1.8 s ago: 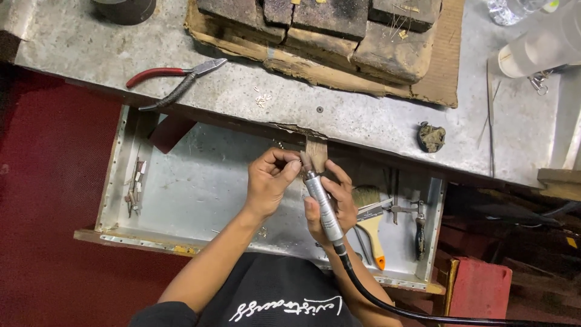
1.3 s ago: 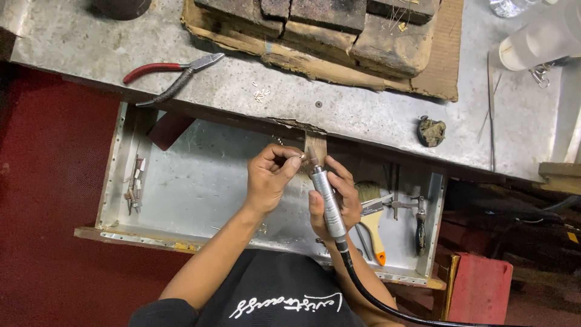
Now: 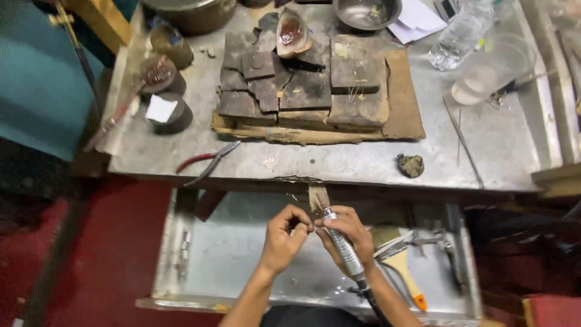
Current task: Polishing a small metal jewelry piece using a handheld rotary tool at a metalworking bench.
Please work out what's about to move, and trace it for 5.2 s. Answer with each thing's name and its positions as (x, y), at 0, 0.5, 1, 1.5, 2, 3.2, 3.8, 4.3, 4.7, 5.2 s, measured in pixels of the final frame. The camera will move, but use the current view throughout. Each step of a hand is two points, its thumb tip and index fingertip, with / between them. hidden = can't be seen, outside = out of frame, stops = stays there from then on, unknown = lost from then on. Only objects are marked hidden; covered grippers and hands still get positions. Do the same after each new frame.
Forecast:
silver rotary tool handpiece with black cable: (343, 245) (343, 262) (347, 245) (338, 239) stops
small metal jewelry piece: (313, 227) (314, 238) (315, 229) (310, 204) stops
left hand: (304, 224)/(308, 224) (310, 240)/(311, 235) (314, 230)/(316, 227) (305, 205)/(307, 204) (307, 206)/(307, 205) (305, 204)/(306, 201) (307, 203)/(308, 201) (291, 206)/(290, 206) (302, 208)/(302, 205) (304, 205)/(304, 203)
right hand: (318, 233)/(324, 222) (313, 249)/(320, 238) (320, 234)/(329, 222) (322, 237)/(333, 213) (315, 235)/(325, 216) (317, 233)/(328, 215) (317, 237)/(325, 218) (316, 236)/(326, 219) (320, 235)/(328, 221) (317, 233)/(328, 216)

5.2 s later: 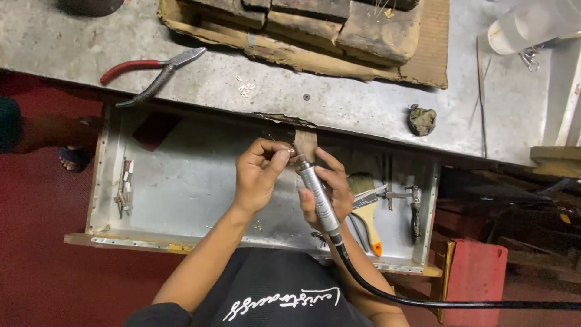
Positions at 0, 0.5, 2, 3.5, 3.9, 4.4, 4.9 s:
silver rotary tool handpiece with black cable: (320, 199) (334, 192) (318, 204) (321, 203) (317, 203) (311, 202) (316, 201)
small metal jewelry piece: (291, 151) (295, 166) (292, 160) stops
left hand: (286, 152)/(286, 149) (290, 161)/(292, 167) (292, 157)/(288, 157) stops
right hand: (301, 189)/(316, 169) (307, 177)/(322, 165) (298, 196)/(312, 178) (303, 195)/(316, 178) (301, 191)/(315, 176) (292, 193)/(309, 178) (298, 191)/(314, 174)

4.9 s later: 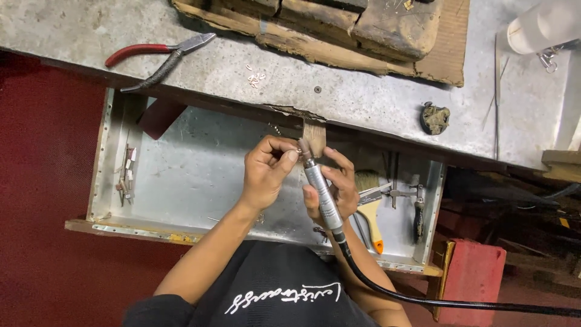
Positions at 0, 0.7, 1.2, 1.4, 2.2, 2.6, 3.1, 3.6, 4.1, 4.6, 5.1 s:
silver rotary tool handpiece with black cable: (323, 196) (327, 199) (345, 190) (344, 191) (328, 203) (327, 202) (376, 203) (378, 173) stops
small metal jewelry piece: (299, 151) (300, 151) (310, 168) (311, 168) (303, 150) (303, 149) (252, 167) hidden hidden hidden hidden
left hand: (296, 151)/(294, 150) (295, 151)/(293, 150) (308, 164)/(305, 165) (307, 166)/(307, 164) (299, 147)/(298, 149) (300, 147)/(299, 150) (247, 163)/(249, 167) (215, 197)/(217, 198) (251, 213)/(254, 212) (287, 228)/(296, 212) (282, 219)/(281, 218)
right hand: (305, 186)/(322, 169) (308, 187)/(323, 171) (311, 169)/(332, 159) (313, 168)/(334, 163) (309, 188)/(322, 173) (309, 187)/(321, 171) (369, 189)/(362, 182) (366, 161)/(363, 162) (320, 201)/(325, 195) (312, 217)/(312, 216) (317, 215)/(316, 215)

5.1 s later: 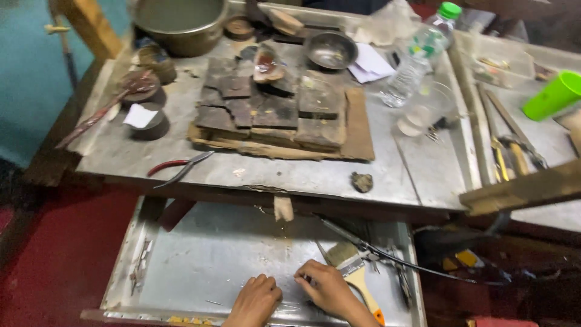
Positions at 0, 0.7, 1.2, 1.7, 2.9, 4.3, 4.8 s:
small clear plastic bag: (289, 292) hidden hidden (260, 262) hidden (374, 120) hidden
left hand: (275, 301)/(275, 299) (253, 277)/(251, 276) (244, 276)/(244, 273) (251, 278)/(253, 276) (243, 280)/(246, 272) (221, 277)/(212, 262) (230, 274)/(217, 254)
right hand: (298, 279)/(298, 280) (337, 182)/(339, 185) unknown

